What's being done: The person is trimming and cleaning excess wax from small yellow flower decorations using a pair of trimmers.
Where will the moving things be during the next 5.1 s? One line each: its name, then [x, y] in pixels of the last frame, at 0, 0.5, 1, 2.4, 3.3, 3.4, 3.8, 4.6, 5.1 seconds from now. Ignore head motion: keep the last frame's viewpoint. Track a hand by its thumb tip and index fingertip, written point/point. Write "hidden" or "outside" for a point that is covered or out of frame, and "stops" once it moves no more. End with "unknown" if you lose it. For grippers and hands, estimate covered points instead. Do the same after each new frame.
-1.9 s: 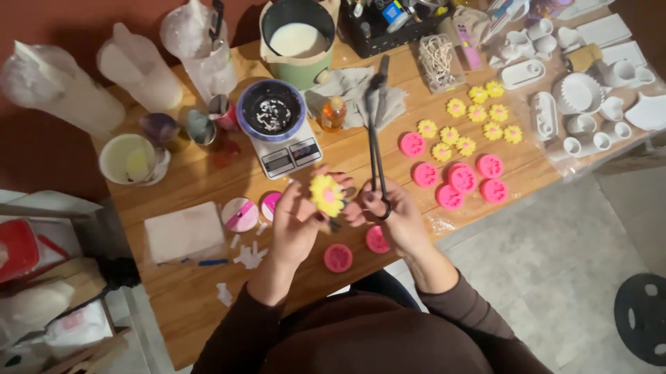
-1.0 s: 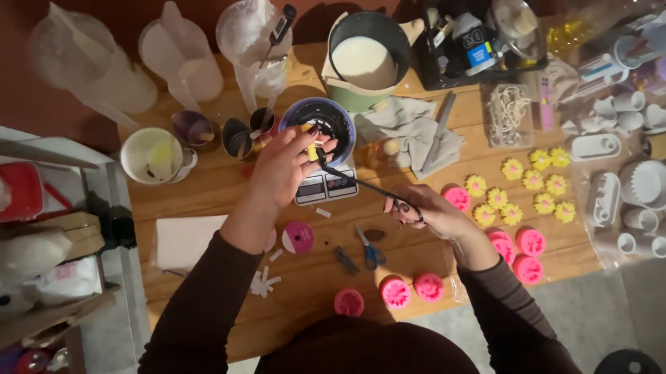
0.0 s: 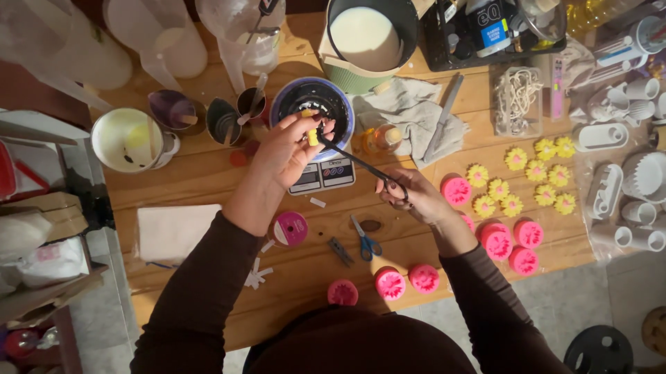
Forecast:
black wick trimmer: [364, 166] [364, 167] [362, 166] [362, 166] [406, 243] [415, 279] [499, 364] [590, 344] [577, 326]
yellow wax flower: [311, 130] [310, 130] [309, 129] [308, 130] [314, 199] [322, 233] [410, 265] [505, 188] [503, 181]
yellow wax flower: [516, 159] [516, 159] [516, 159] [516, 159] [516, 159] [516, 159] [516, 159] [516, 159] [527, 196]
left hand: [313, 120]/[316, 115] [314, 123]/[316, 116] [315, 123]/[318, 114] [315, 124]/[319, 117] [291, 185]/[319, 177] [307, 214]/[323, 208] [406, 258]/[413, 245] [507, 190]/[513, 180] [548, 216]/[564, 191]
right hand: [389, 185]/[381, 190] [389, 186]/[382, 190] [386, 188]/[385, 193] [387, 185]/[384, 191] [431, 279]/[403, 287] [440, 316]/[412, 319] outside outside/[576, 373] [582, 367]/[580, 364]

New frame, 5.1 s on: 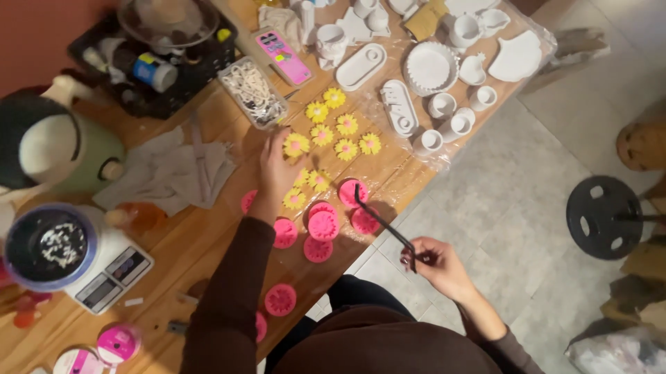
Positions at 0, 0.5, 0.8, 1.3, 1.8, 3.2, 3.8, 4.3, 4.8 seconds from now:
black wick trimmer: [385, 225] [193, 261] [79, 340] [79, 347] [44, 302] [60, 268] [57, 268] [60, 266] [84, 253]
yellow wax flower: [296, 144] [173, 338] outside outside outside outside outside outside outside
left hand: [304, 155]/[288, 129] [170, 373]/[121, 353] outside outside outside outside outside outside outside
right hand: [407, 257]/[405, 256] [213, 308]/[220, 299] outside outside/[113, 349] [60, 314]/[98, 298] [86, 272]/[101, 271] [83, 272]/[103, 270] [89, 271]/[106, 269] [102, 253]/[121, 260]

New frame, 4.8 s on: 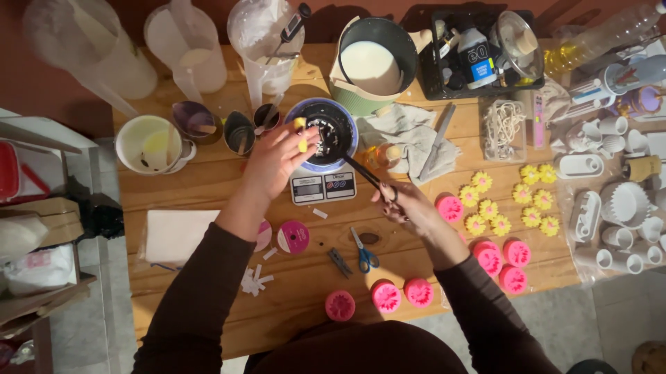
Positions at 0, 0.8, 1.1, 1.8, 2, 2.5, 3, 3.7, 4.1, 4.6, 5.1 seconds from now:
black wick trimmer: [364, 175] [491, 312] [549, 347] [583, 334] [583, 334] [569, 258] [442, 210] [374, 223] [380, 204] [374, 194] [370, 189]
yellow wax flower: [301, 134] [421, 202] [488, 215] [494, 198] [496, 194] [499, 183] stops
yellow wax flower: [522, 193] [522, 193] [522, 193] [522, 193] [525, 212] [545, 254] [394, 248] [318, 155] [326, 150] [322, 139] [320, 137]
left hand: [295, 134]/[303, 122] [428, 217]/[429, 190] [498, 227]/[503, 205] [523, 225]/[536, 204] [530, 222]/[541, 204] [545, 270]/[562, 240] [398, 273]/[404, 227] [316, 178]/[320, 139] [327, 173]/[332, 132] [323, 160]/[327, 127] [321, 155]/[325, 126]
right hand: [385, 188]/[379, 200] [504, 353]/[478, 350] outside [600, 366]/[575, 363] [597, 365]/[574, 364] [544, 296]/[546, 300] [409, 250]/[412, 249] [406, 264]/[385, 251] [412, 238]/[393, 231] [411, 225]/[391, 221] [402, 215]/[392, 217]

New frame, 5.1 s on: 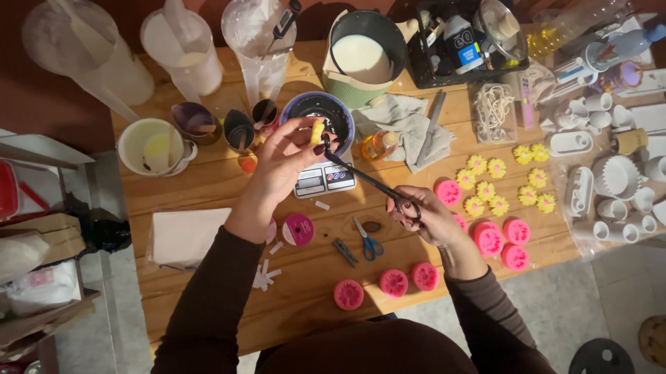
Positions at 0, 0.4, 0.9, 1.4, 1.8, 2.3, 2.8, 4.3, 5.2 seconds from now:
black wick trimmer: [369, 182] [366, 178] [365, 177] [363, 171] [427, 235] [545, 325] [594, 325] [405, 249] [351, 172]
yellow wax flower: [316, 132] [316, 129] [315, 129] [293, 118] [336, 163] [488, 224] [519, 218] [501, 186] [501, 186]
yellow wax flower: [528, 194] [528, 194] [528, 194] [528, 194] [528, 194] [528, 194] [528, 194] [351, 282] [295, 132]
left hand: [318, 149]/[321, 120] [315, 144]/[320, 120] [314, 142]/[319, 119] [295, 126]/[291, 106] [344, 186]/[347, 147] [500, 239]/[506, 216] [530, 231]/[547, 213] [361, 315]/[369, 267] [299, 153]/[297, 111]
right hand: [403, 206]/[393, 208] [395, 202]/[393, 208] [396, 200]/[394, 206] [381, 177]/[372, 193] [455, 269]/[430, 276] [568, 363]/[536, 361] [617, 358]/[588, 355] [378, 290]/[380, 284] [384, 197]/[372, 197]

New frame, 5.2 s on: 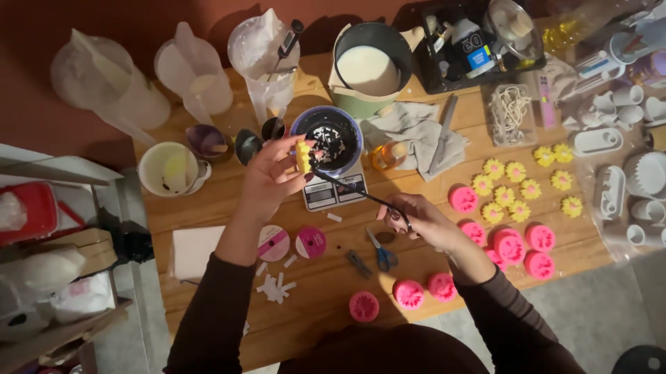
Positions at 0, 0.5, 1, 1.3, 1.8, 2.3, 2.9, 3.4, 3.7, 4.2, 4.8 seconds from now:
black wick trimmer: [359, 193] [362, 175] [357, 172] [358, 172] [361, 168] [358, 200] [487, 337] outside [612, 356] [607, 356] [530, 310]
yellow wax flower: [303, 156] [307, 143] [306, 136] [307, 135] [292, 130] [272, 167] [410, 250] [520, 241] [513, 239] [514, 225] [514, 208]
yellow wax flower: [571, 207] [571, 207] [571, 207] [571, 207] [571, 207] [571, 207] [571, 207] [571, 207] [571, 207] [552, 242] [510, 336]
left hand: [305, 178]/[301, 138] [306, 159]/[306, 124] [304, 152]/[305, 119] [305, 152]/[307, 119] [292, 143]/[292, 120] [263, 178]/[269, 159] [420, 270]/[427, 243] [544, 258]/[557, 239] [536, 255]/[554, 237] [560, 257]/[576, 235] [512, 356]/[531, 326]
right hand: [392, 218]/[381, 218] [394, 192]/[384, 199] [389, 193]/[387, 198] [390, 193]/[388, 199] [379, 173]/[368, 193] [365, 218]/[358, 221] outside/[476, 372] outside outside outside [504, 343]/[512, 341]

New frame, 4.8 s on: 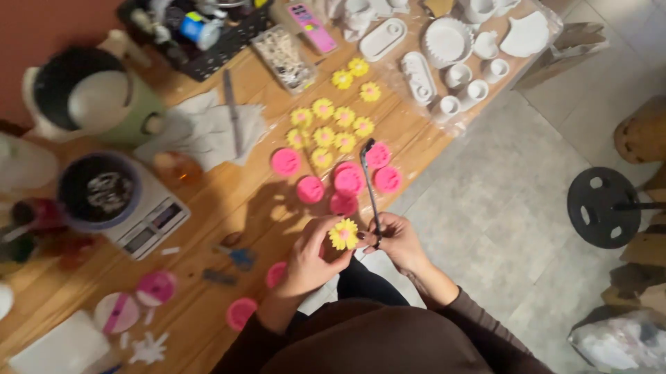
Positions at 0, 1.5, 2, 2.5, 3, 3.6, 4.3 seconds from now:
black wick trimmer: [371, 194] [105, 216] [99, 204] [113, 201] [117, 201] [132, 189] [307, 237]
yellow wax flower: [343, 234] outside [4, 205] [1, 209] [1, 208] [1, 214] [200, 215]
left hand: [349, 250]/[340, 218] [19, 232]/outside [19, 220]/[2, 194] [19, 223]/outside [20, 221]/[2, 196] [15, 218]/[8, 204] [215, 222]/[207, 198]
right hand: [366, 235]/[372, 229] [135, 229]/[143, 222] [124, 209]/[141, 212] [149, 206]/[152, 206] [150, 204]/[157, 205] [146, 184]/[159, 204] [331, 259]/[312, 273]

